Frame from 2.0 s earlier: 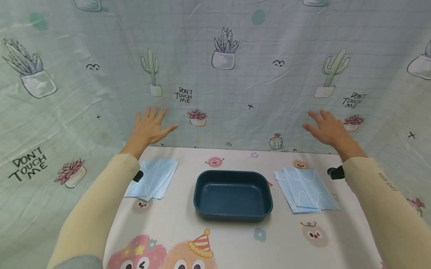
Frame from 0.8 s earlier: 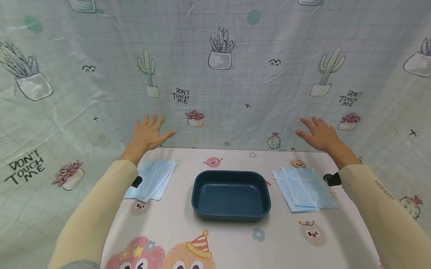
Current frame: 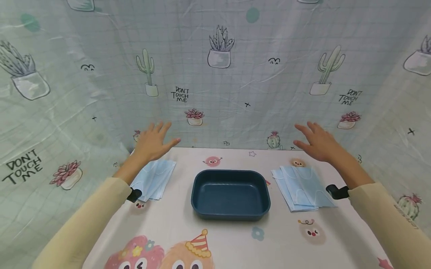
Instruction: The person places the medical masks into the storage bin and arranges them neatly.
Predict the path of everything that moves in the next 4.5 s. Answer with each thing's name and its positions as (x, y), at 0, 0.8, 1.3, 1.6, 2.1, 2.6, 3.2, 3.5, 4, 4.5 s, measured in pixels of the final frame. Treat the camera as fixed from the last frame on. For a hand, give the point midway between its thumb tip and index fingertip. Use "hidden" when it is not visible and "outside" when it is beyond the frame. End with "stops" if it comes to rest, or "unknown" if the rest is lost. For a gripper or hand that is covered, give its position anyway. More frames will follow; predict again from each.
left hand: (172, 131) (193, 156) (199, 167) (202, 169) (204, 171) (202, 172) stops
right hand: (295, 134) (298, 157) (309, 163) (315, 164) (316, 171) (320, 180) (316, 183) stops

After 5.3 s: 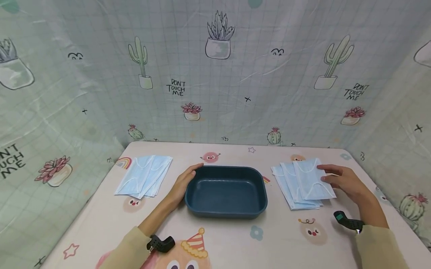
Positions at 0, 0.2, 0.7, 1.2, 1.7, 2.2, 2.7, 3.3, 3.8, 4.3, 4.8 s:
light blue medical mask: (312, 179) (312, 177) (313, 173) (310, 167) (291, 160) (275, 158) (263, 159) (245, 164) (235, 171) (230, 182) (229, 197)
right hand: (319, 173) (318, 169) (316, 164) (313, 158) (294, 151) (277, 149) (264, 151) (246, 157) (233, 164) (228, 173) (223, 188)

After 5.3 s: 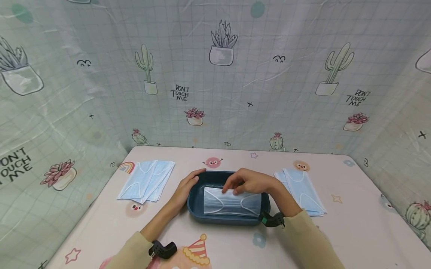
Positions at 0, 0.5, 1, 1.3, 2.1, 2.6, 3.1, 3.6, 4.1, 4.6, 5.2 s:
right hand: (226, 194) (229, 193) (226, 189) (226, 189) (224, 190) (224, 192) (229, 184) (266, 171) (310, 165) (319, 172) (317, 183)

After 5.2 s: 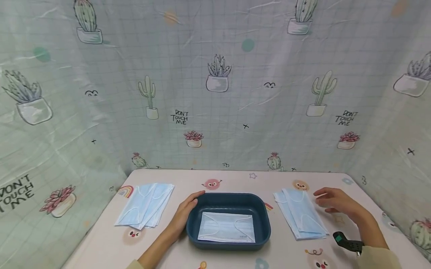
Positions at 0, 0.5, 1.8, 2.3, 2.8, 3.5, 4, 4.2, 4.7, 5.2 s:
right hand: (315, 199) (318, 203) (317, 204) (315, 203) (311, 203) (310, 203) stops

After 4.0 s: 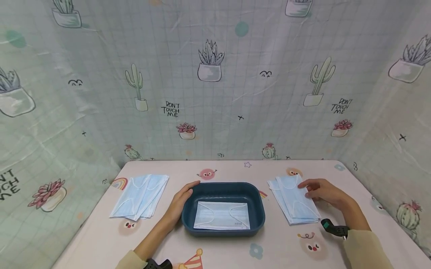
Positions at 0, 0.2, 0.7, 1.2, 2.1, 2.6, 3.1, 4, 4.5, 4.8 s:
light blue medical mask: (298, 197) (297, 197) (298, 196) (298, 196) (297, 193) (298, 189) (297, 183) (296, 180) (295, 180) (293, 179)
right hand: (301, 193) (300, 194) (300, 193) (300, 192) (300, 189) (301, 182) (301, 176) (300, 173) stops

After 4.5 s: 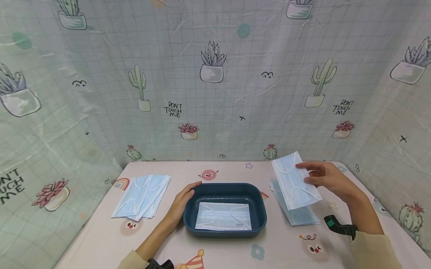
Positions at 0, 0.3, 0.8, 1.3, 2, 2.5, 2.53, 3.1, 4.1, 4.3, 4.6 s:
light blue medical mask: (296, 181) (294, 181) (292, 181) (287, 181) (279, 181) (268, 181) (266, 181) (253, 182) (226, 196) (223, 199) (222, 204)
right hand: (300, 173) (298, 172) (295, 172) (290, 172) (282, 172) (269, 171) (268, 172) (254, 173) (223, 185) (220, 188) (217, 194)

